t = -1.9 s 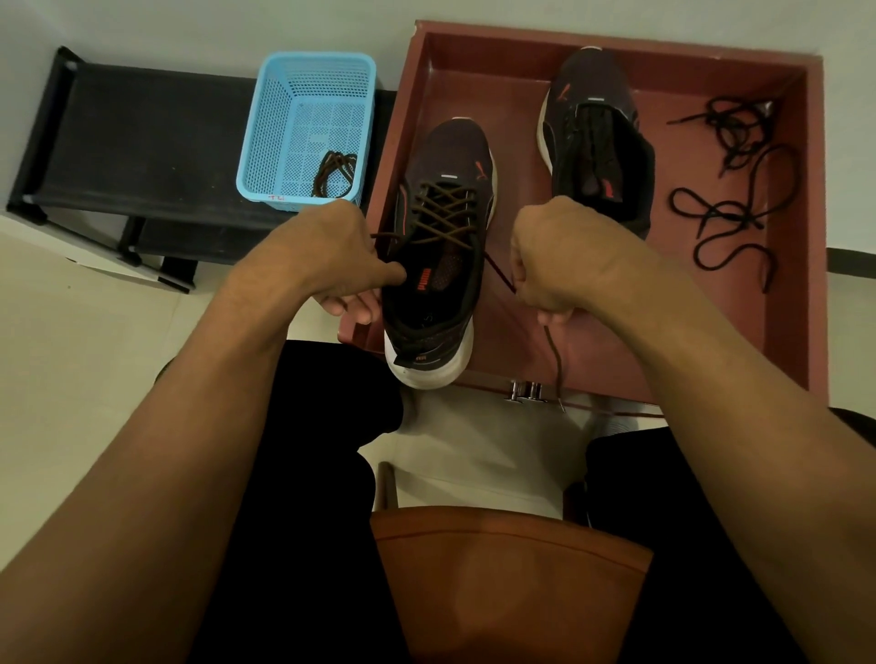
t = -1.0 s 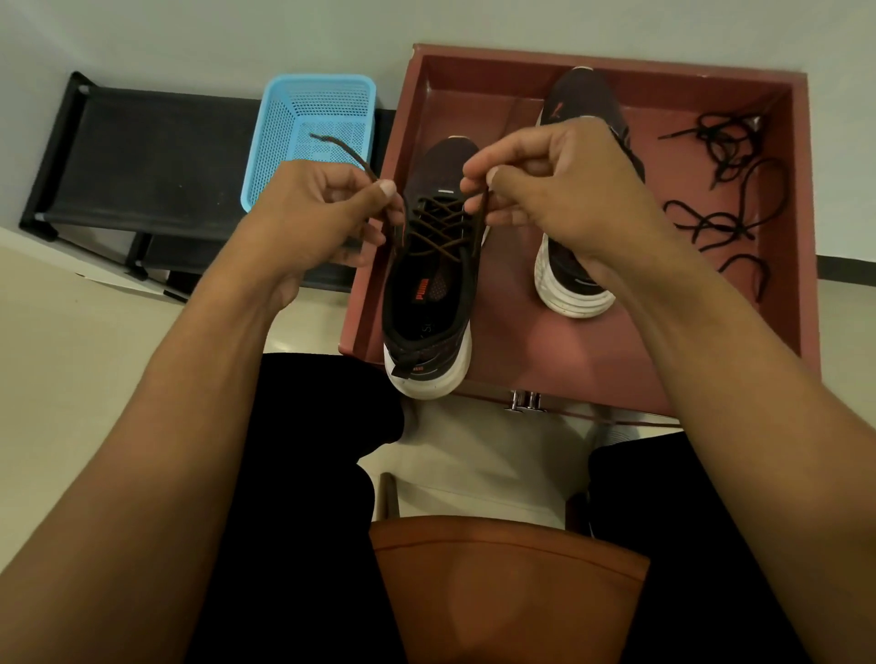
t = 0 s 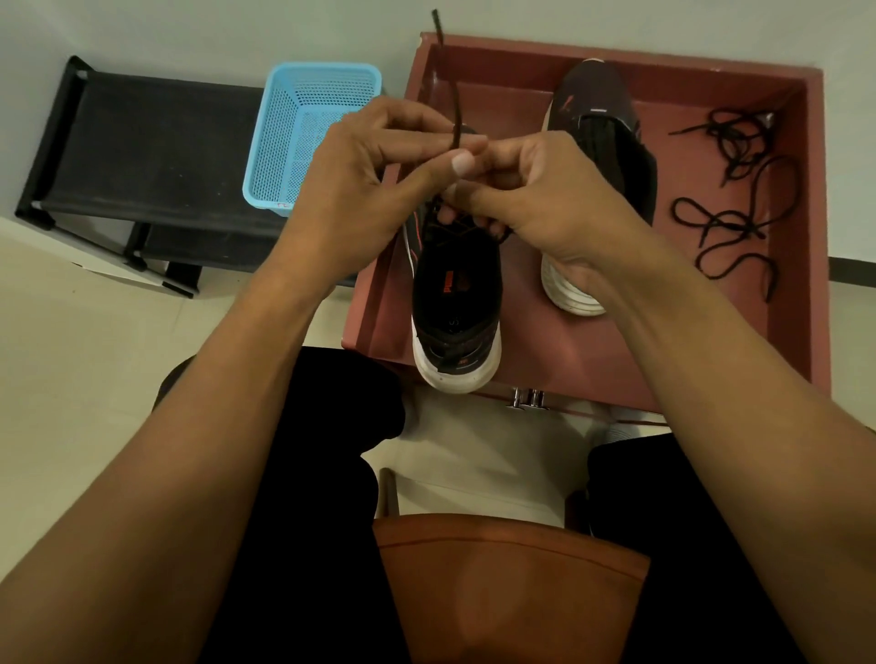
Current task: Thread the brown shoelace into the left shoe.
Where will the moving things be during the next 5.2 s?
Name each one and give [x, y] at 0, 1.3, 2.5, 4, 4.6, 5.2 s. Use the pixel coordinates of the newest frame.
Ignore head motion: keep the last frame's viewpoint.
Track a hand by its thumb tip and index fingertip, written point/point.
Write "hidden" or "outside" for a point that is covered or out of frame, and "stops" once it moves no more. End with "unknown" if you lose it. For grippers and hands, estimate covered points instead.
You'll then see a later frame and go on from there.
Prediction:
brown shoelace: [452, 178] [462, 200] [455, 216] [461, 209] [453, 210] [460, 201]
left hand: [462, 156]/[467, 134] [434, 186]/[456, 174] [428, 215]/[417, 232] [432, 204]/[435, 216] [427, 201]/[422, 212] [439, 207]/[449, 213]
right hand: [453, 190]/[447, 189] [500, 92]/[480, 159] [474, 216]/[496, 225] [484, 221]/[494, 234] [471, 200]/[480, 219] [480, 220]/[468, 206]

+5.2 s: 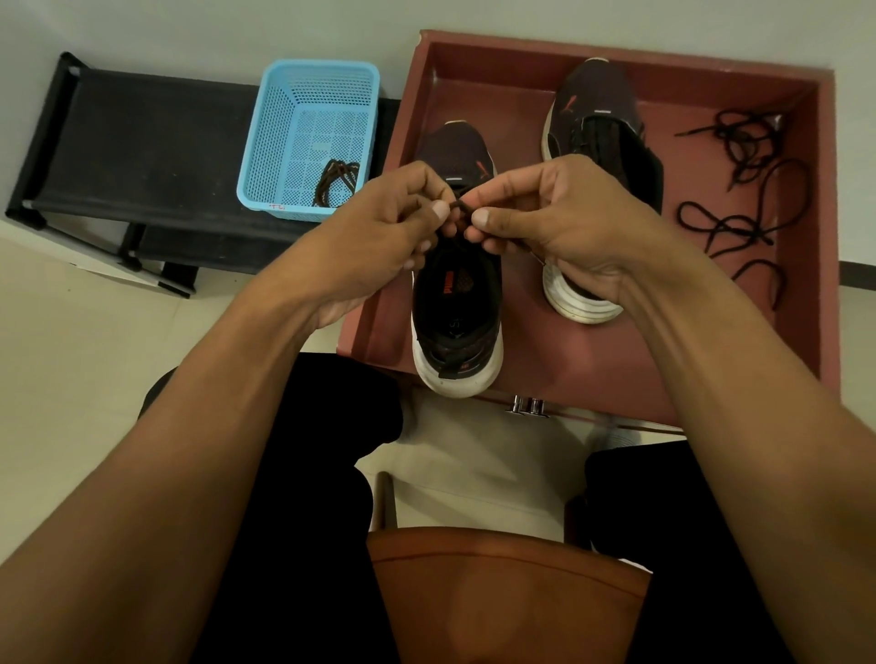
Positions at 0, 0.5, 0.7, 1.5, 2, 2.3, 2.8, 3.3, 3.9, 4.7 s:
brown shoelace: [460, 205] [460, 208] [460, 210] [456, 208] [450, 211] [446, 214] [441, 217] [447, 216] [437, 218] [444, 206]
left hand: [438, 212]/[448, 218] [442, 222]/[453, 213] [456, 209]/[454, 208] [448, 223]/[432, 199] [442, 230]/[437, 209] [432, 235]/[438, 214] [435, 211]/[446, 210] [432, 228]/[444, 206] [431, 231]/[436, 200] [436, 211]/[433, 198]
right hand: [480, 225]/[468, 211] [463, 217]/[473, 212] [459, 216]/[471, 212] [466, 219]/[474, 201] [461, 219]/[463, 198] [459, 219]/[468, 193] [452, 220]/[471, 185] [446, 227]/[461, 208] [458, 234]/[463, 233] [465, 231]/[462, 234]

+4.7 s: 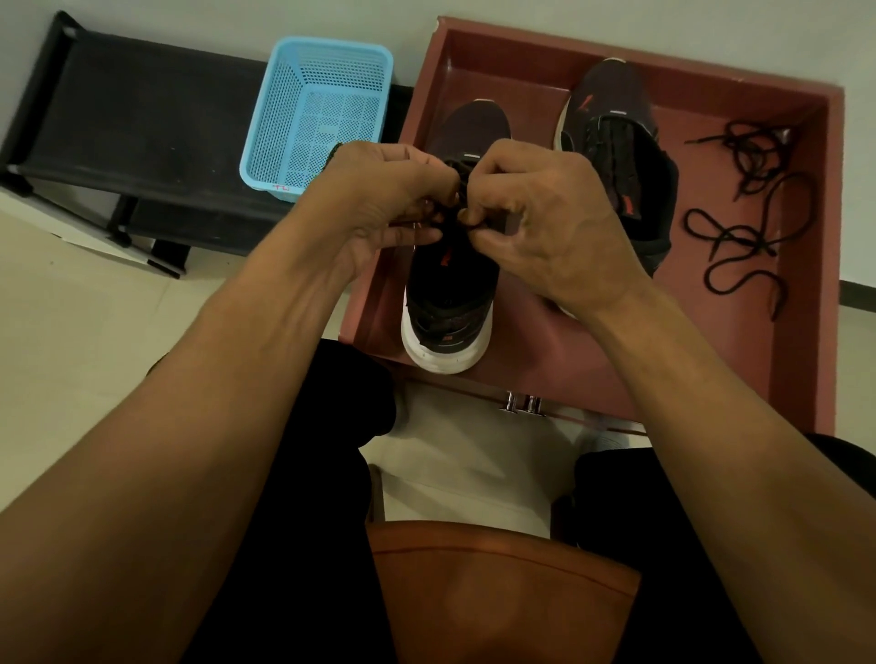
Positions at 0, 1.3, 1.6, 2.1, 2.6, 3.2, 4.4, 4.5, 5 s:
dark sneaker with white sole: [456, 242] [456, 242] [456, 242] [456, 242] [456, 242] [456, 242] [463, 225] [462, 223] [469, 169]
brown shoelace: [458, 196] [454, 195] [456, 195] [461, 195] [469, 193] [469, 193] [473, 108] stops
left hand: [450, 200]/[448, 186] [448, 179]/[453, 178] [441, 184]/[447, 170] [437, 179]/[434, 159] [467, 178]/[453, 186] [455, 171]/[447, 182] [437, 244]/[432, 211] [435, 239]/[432, 209] [436, 167]/[438, 132]
right hand: [478, 222]/[475, 225] [470, 220]/[476, 231] [475, 231]/[483, 235] [485, 241]/[497, 242] [469, 239]/[487, 221] [475, 243]/[493, 247] [484, 247]/[499, 209] [482, 243]/[498, 206] [491, 169]/[495, 140]

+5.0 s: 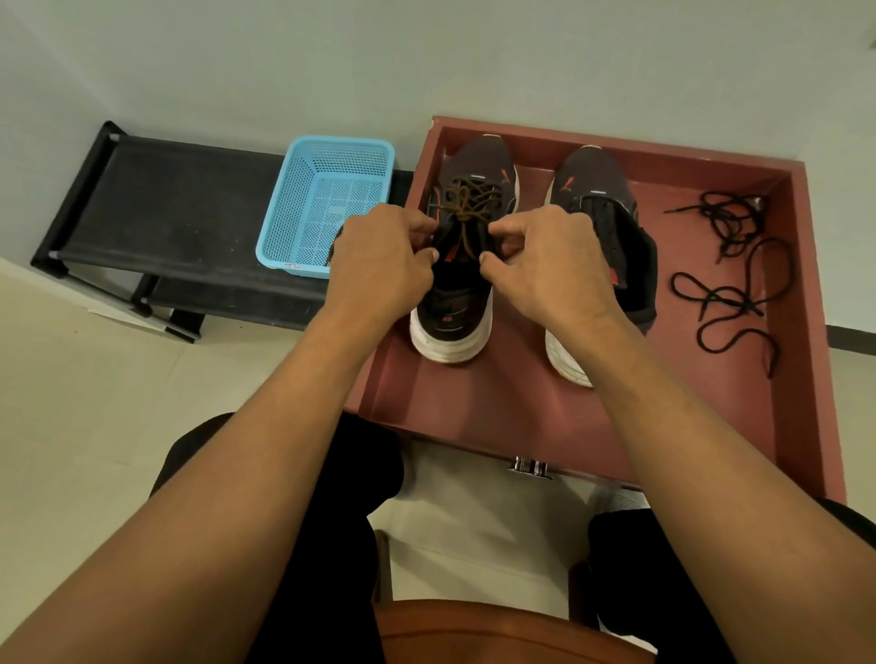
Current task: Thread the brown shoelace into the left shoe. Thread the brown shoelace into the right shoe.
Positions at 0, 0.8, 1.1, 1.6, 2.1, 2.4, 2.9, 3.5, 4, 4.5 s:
brown shoelace: [349, 240] [349, 240] [349, 240] [354, 249] [348, 243] [345, 240] [460, 153] [676, 246] [696, 259] [717, 324]
left hand: [433, 247]/[434, 216] [289, 197]/[297, 164] [326, 199]/[330, 186] [326, 238]/[321, 229] [315, 231]/[318, 226] [304, 197]/[299, 190] [459, 137]/[446, 107] [648, 204]/[654, 194] [630, 206]/[639, 197] [637, 187]/[640, 184]
right hand: [483, 249]/[485, 223] [394, 198]/[395, 155] [340, 192]/[330, 174] [340, 212]/[342, 210] [336, 202]/[339, 212] [354, 197]/[343, 189] [483, 134]/[492, 120] [718, 238]/[725, 222] [732, 256]/[734, 238] [751, 357]/[725, 342]

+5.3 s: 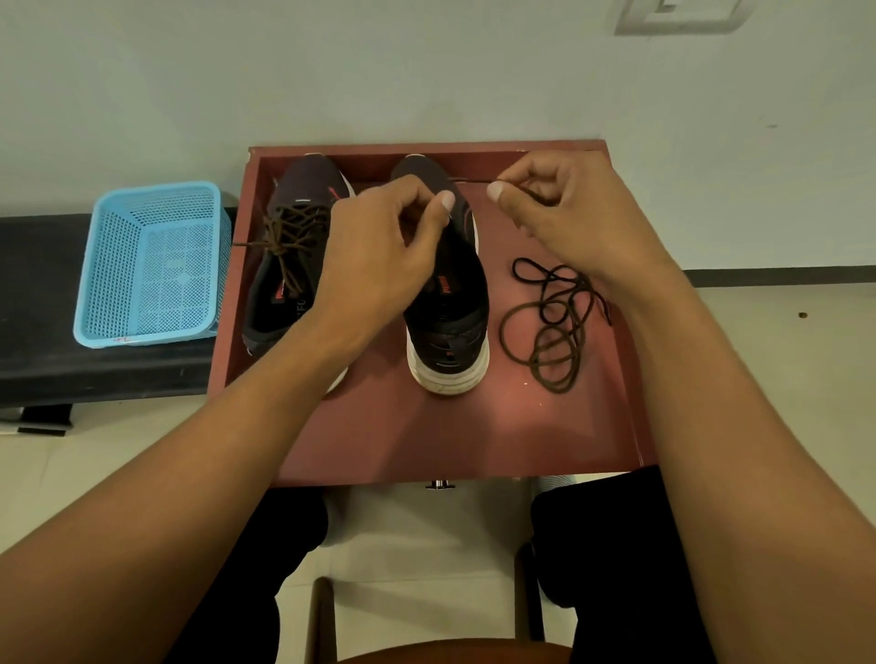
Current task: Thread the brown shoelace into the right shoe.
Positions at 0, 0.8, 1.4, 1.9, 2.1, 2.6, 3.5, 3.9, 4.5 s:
dark sneaker with white sole: [445, 277] [437, 305] [446, 372] [446, 370] [447, 372] [443, 372] [452, 370] [467, 367] [453, 371]
brown shoelace: [545, 340] [548, 342] [550, 349] [546, 356] [547, 357] [543, 362] [543, 364] [543, 381] [534, 381]
left hand: [448, 192]/[440, 220] [458, 268]/[432, 309] [456, 308]/[444, 321] [449, 314]/[443, 308] [451, 310]/[444, 304] [453, 313]/[445, 301] [423, 296]/[419, 306] [403, 281]/[406, 290] [430, 309]/[392, 325]
right hand: [492, 189]/[492, 198] [489, 231]/[491, 226] [480, 285]/[471, 279] [476, 300]/[471, 300] [472, 299]/[466, 303] [459, 309]/[453, 308] [448, 320]/[459, 284] [454, 305]/[463, 277] [428, 276]/[428, 274]

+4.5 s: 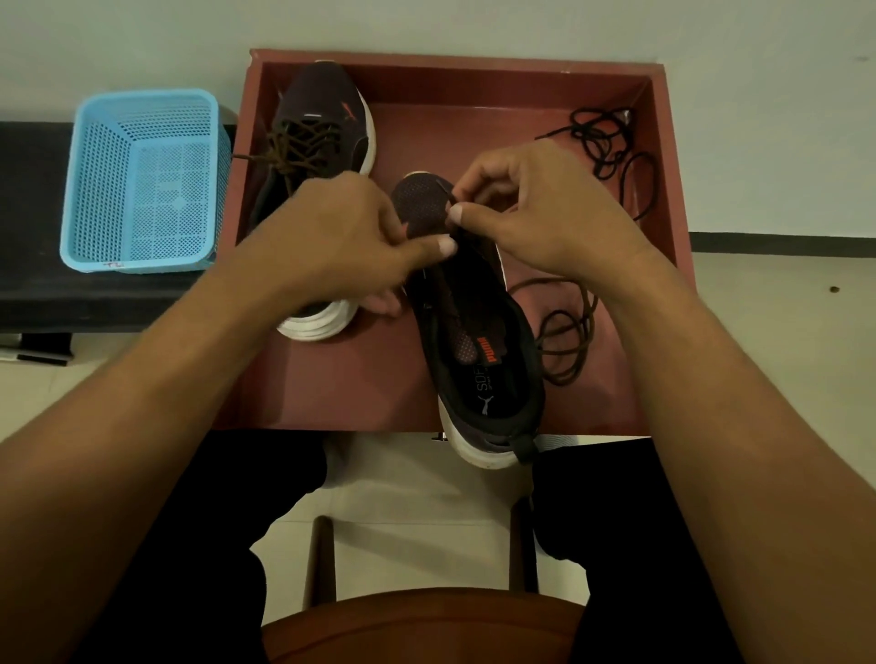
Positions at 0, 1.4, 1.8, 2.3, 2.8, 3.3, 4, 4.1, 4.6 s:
dark sneaker with white sole: [468, 322] [442, 316] [442, 314] [454, 310] stops
brown shoelace: [561, 335] [535, 365] [527, 380] [533, 378] [536, 363] [535, 367] [539, 362] [539, 361] [545, 345]
left hand: [452, 247]/[408, 264] [422, 237]/[416, 231] [421, 234]/[415, 231] [419, 235]/[421, 225] [421, 220]/[422, 220] [418, 222]/[422, 219] [393, 202]/[409, 171] [416, 218]/[434, 200] [351, 183]/[356, 182]
right hand: [451, 209]/[451, 208] [434, 237]/[440, 238] [436, 223]/[438, 212] [433, 223]/[432, 221] [442, 226]/[440, 220] [430, 239]/[431, 204] [446, 241]/[441, 208] stops

